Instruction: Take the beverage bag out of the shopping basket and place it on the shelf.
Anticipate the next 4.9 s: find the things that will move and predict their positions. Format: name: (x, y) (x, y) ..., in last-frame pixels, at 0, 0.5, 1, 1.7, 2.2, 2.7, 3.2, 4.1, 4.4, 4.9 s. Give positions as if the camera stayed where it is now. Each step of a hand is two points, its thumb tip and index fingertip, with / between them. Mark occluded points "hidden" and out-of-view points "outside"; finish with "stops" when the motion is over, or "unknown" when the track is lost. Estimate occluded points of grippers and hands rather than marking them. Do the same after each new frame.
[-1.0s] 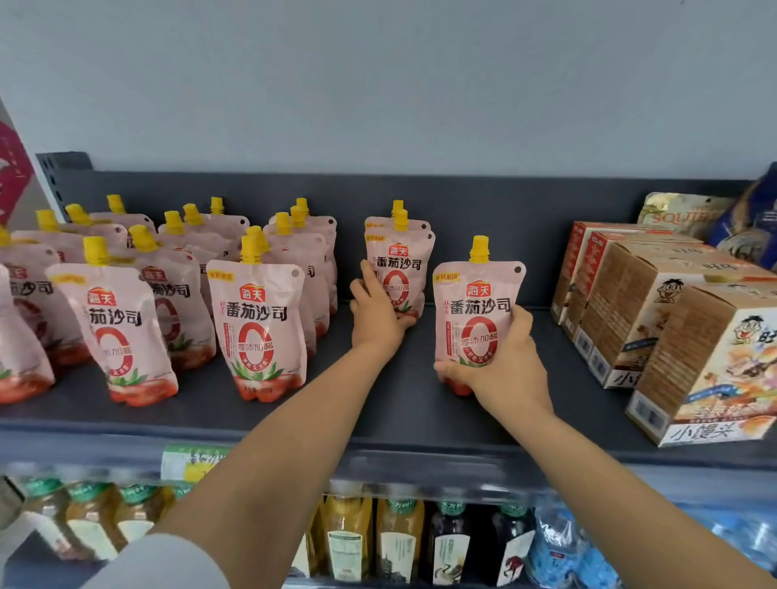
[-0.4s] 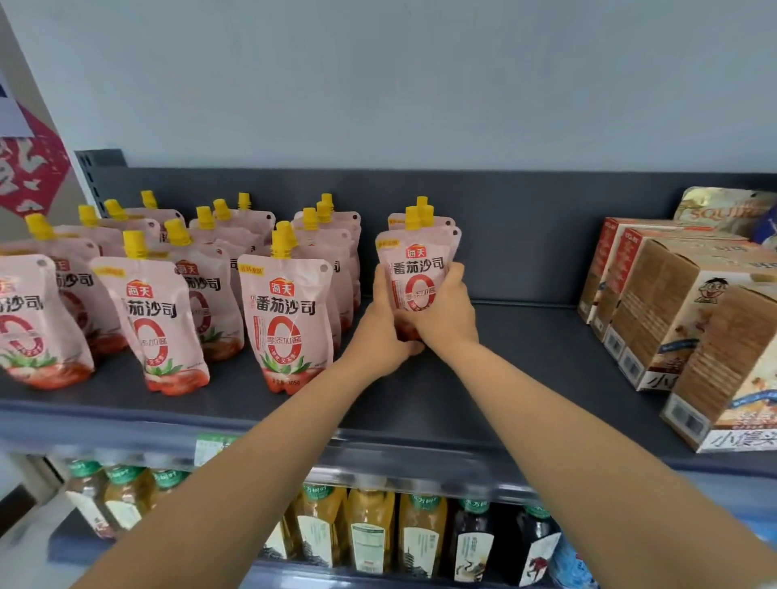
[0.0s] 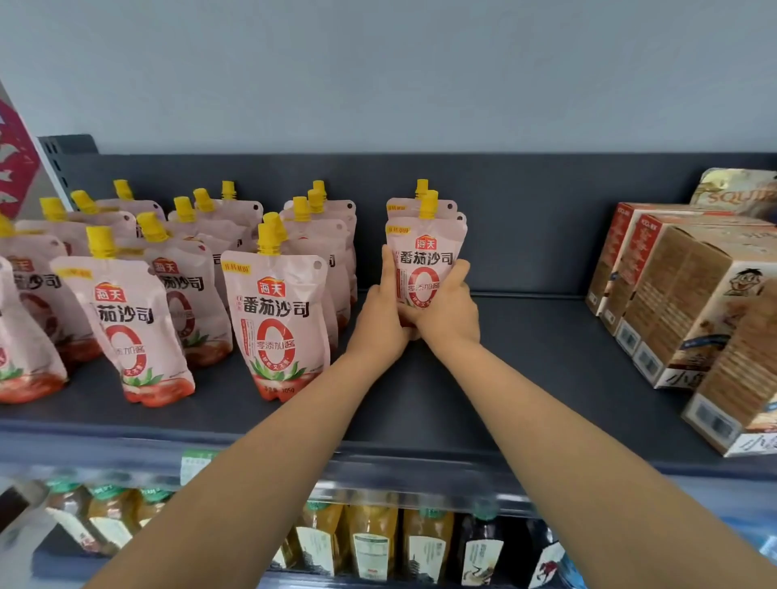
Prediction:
pink ketchup pouch with yellow cap: (425, 265) (415, 252) stops
left hand: (422, 324)/(385, 240) (425, 350)/(373, 257) outside/(596, 491) outside outside outside outside outside outside outside
right hand: (391, 301)/(447, 270) (440, 320)/(502, 272) outside/(740, 519) outside outside outside outside outside outside outside

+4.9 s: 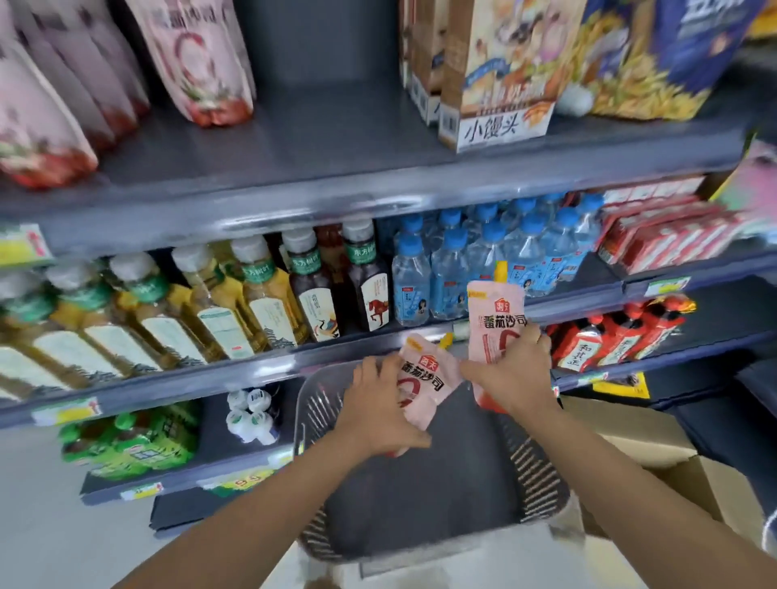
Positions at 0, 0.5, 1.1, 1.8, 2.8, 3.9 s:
pink ketchup pouch with yellow cap: (420, 383) (270, 93) (168, 31) (175, 26) (173, 33) outside
pink ketchup pouch with yellow cap: (498, 334) outside outside outside outside outside
left hand: (429, 439)/(403, 361) (326, 198)/(218, 51) (239, 84)/outside (253, 93)/(120, 8) (223, 129)/(117, 35) (210, 136)/(151, 51)
right hand: (448, 366)/(521, 324) (364, 123)/(502, 13) (254, 70)/outside (228, 108)/(327, 33) (229, 127)/(300, 19) (164, 104)/(212, 56)

